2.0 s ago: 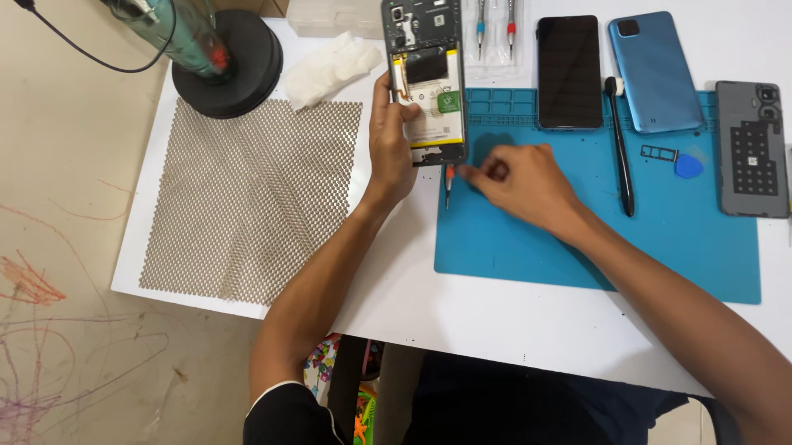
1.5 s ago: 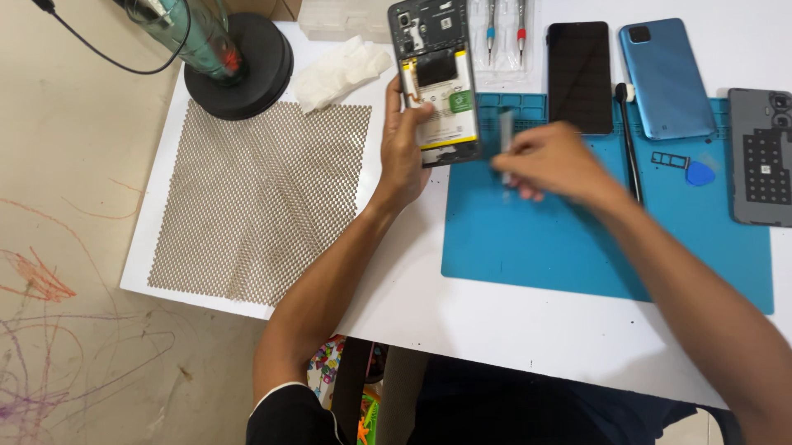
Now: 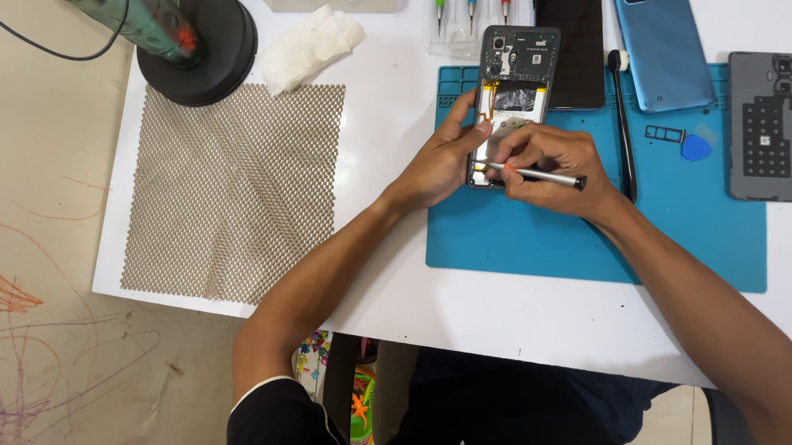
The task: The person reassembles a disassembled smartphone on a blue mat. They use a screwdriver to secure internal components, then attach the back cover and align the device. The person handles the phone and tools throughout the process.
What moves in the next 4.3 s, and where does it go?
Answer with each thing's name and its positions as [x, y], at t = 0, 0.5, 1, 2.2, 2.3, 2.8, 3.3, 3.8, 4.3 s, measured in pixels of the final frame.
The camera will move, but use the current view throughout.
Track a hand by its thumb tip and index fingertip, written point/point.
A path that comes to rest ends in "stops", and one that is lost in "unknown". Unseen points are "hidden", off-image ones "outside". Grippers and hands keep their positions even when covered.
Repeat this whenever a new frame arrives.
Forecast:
right hand: [501, 176]/[514, 175] [504, 169]/[510, 166] [502, 190]/[514, 187] [505, 189]/[519, 190] stops

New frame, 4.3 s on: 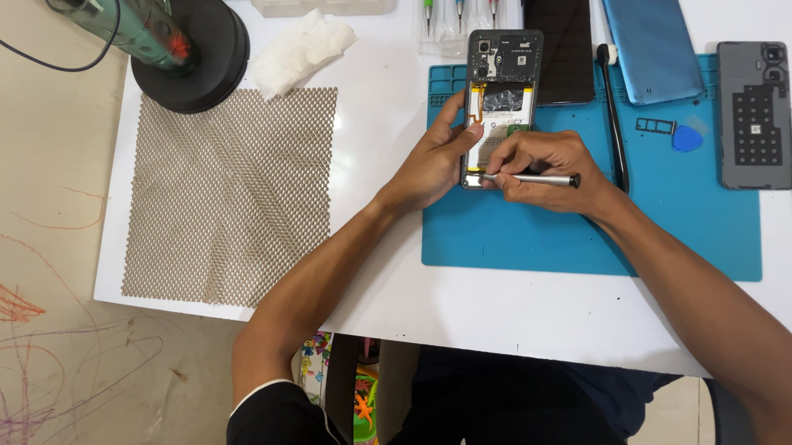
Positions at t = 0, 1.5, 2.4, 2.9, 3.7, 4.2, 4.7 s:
silver screwdriver with orange band: [526, 178] [525, 174] [525, 166] stops
left hand: [476, 127]/[480, 85] [479, 132]/[486, 89] [478, 131]/[482, 87] [479, 131]/[483, 87] [471, 126]/[485, 87] [457, 103]/[488, 83] [454, 103]/[489, 84]
right hand: [497, 185]/[514, 182] [494, 177]/[507, 169] [494, 168]/[506, 166] stops

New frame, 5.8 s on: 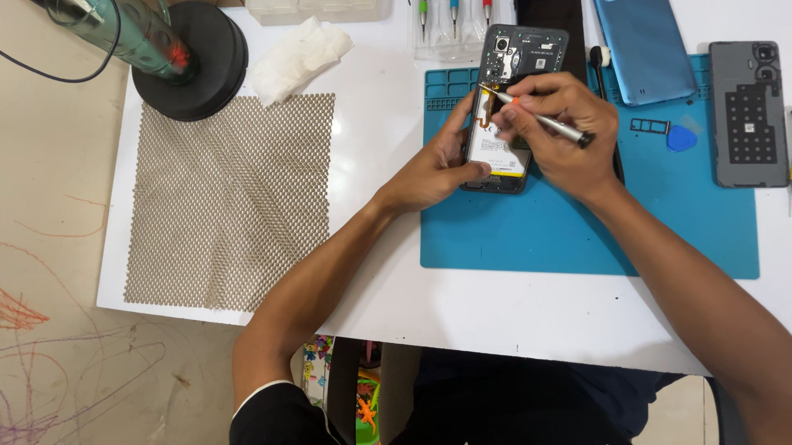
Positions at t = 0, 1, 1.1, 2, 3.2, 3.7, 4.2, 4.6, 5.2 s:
opened smartphone with exposed battery: [512, 110] [521, 118] [524, 118] [518, 120] [512, 125] [501, 115] [483, 118] [512, 128] [521, 149]
silver screwdriver with orange band: [536, 114] [556, 104] [566, 89] [536, 145] [517, 202] [610, 125] [603, 138] [637, 115] [661, 117]
left hand: [486, 171]/[483, 85] [491, 177]/[490, 89] [493, 180]/[494, 90] [489, 180]/[488, 90] [486, 143]/[491, 97] [491, 151]/[478, 99] [492, 154]/[470, 100] [456, 134]/[505, 130] [501, 164]/[515, 154]
right hand: [513, 113]/[523, 110] [525, 95]/[544, 99] [531, 83]/[552, 90] [503, 138]/[518, 135] [488, 217]/[504, 206] [617, 108]/[605, 100] [546, 133]/[557, 135] [577, 101]/[580, 117] [670, 71]/[621, 67]

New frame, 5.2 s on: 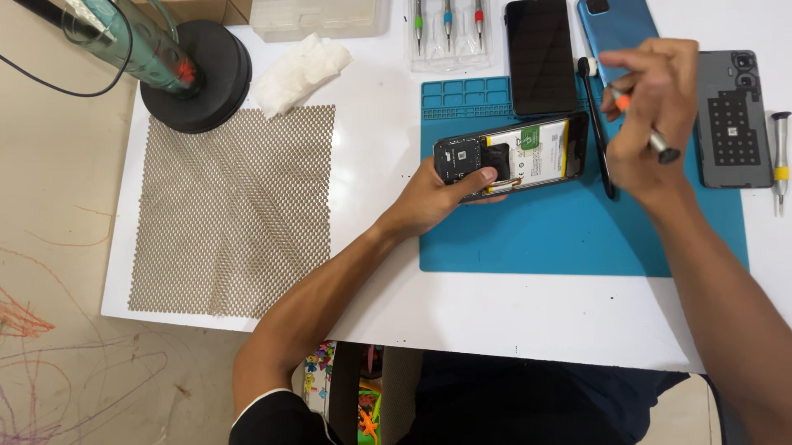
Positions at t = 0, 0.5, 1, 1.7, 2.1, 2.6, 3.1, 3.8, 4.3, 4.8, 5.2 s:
silver screwdriver with orange band: [641, 122] [526, 180] [516, 178] [511, 201] [511, 196] [511, 203] [515, 195] [518, 191] [521, 191] [526, 190] [529, 187]
left hand: [492, 170]/[506, 161] [494, 174]/[502, 172] [455, 149]/[502, 123] [466, 135]/[512, 132] [469, 137]/[518, 129] [460, 131]/[510, 134] stops
right hand: [646, 79]/[602, 76] [489, 170]/[511, 160] [481, 173]/[497, 170] [473, 211]/[493, 206] [474, 212]/[489, 207] [483, 227]/[498, 218] [482, 218]/[499, 211] [486, 213]/[503, 208] [489, 213]/[507, 208] [493, 211]/[512, 205] [489, 199]/[506, 195]

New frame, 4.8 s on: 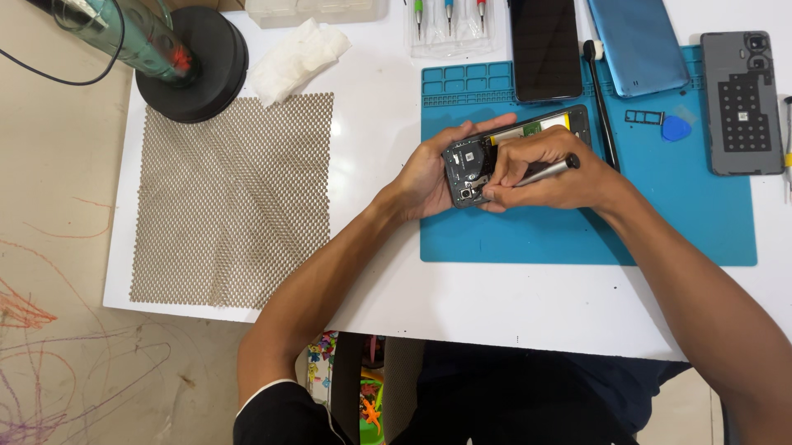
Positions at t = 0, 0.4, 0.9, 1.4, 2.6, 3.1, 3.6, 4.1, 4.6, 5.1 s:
opened smartphone with exposed battery: [517, 156] [517, 156] [518, 158] [518, 156] [503, 127] stops
silver screwdriver with orange band: [531, 178] [535, 175] [500, 178] [502, 175] [611, 108] [629, 101] [624, 104] [637, 100] [649, 116] [646, 112]
left hand: [469, 122]/[514, 118] [466, 117]/[518, 116] [442, 103]/[517, 116] [434, 106]/[512, 115] [491, 142]/[488, 99] stops
right hand: [497, 200]/[516, 194] [493, 188]/[511, 183] [473, 180]/[489, 171] [472, 172]/[486, 165] [570, 95]/[593, 106] [579, 85]/[600, 102] [580, 85]/[598, 104] [581, 81]/[602, 98] [588, 93]/[608, 109] [588, 88]/[608, 101]

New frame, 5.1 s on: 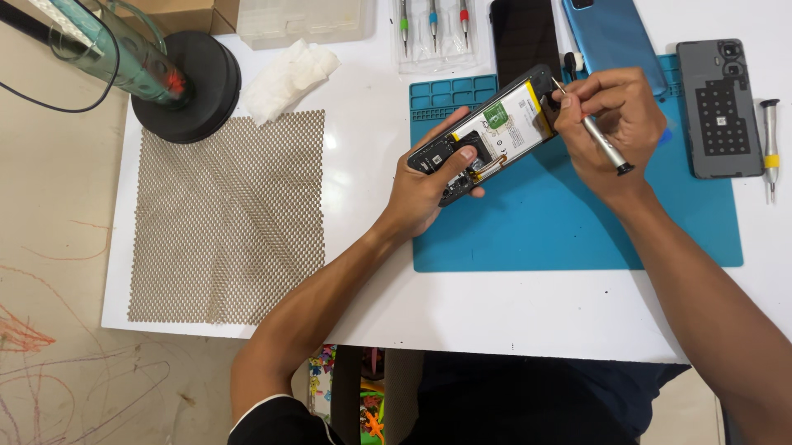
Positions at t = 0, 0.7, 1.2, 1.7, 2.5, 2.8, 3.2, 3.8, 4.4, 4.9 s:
opened smartphone with exposed battery: [486, 136] [482, 132] [474, 127] [476, 126] [471, 133] [471, 128] [467, 124] [481, 135] [491, 104] [492, 101]
silver screwdriver with orange band: [592, 129] [654, 80] [582, 152] [578, 164] [578, 164] [578, 164] [578, 164] [578, 164] hidden hidden
black toothbrush with white bristles: [572, 68] [572, 68] [572, 68] [589, 128] [582, 102] [562, 127] [560, 135] [600, 90] [595, 128] [589, 139]
left hand: [470, 151]/[467, 110] [463, 148]/[461, 109] [453, 143]/[446, 103] [453, 149]/[448, 104] [456, 140]/[461, 133] [454, 138]/[457, 132] [446, 135]/[450, 132] [462, 143]/[467, 140] [518, 141]/[520, 119] [513, 153]/[493, 109]
right hand: [565, 97]/[584, 109] [625, 58]/[646, 53] [567, 132]/[585, 100] [582, 125]/[593, 102] [580, 104]/[577, 88] [546, 128]/[545, 112] [546, 138]/[541, 118] [556, 121]/[560, 98] [541, 141]/[548, 118] [541, 150]/[539, 147]

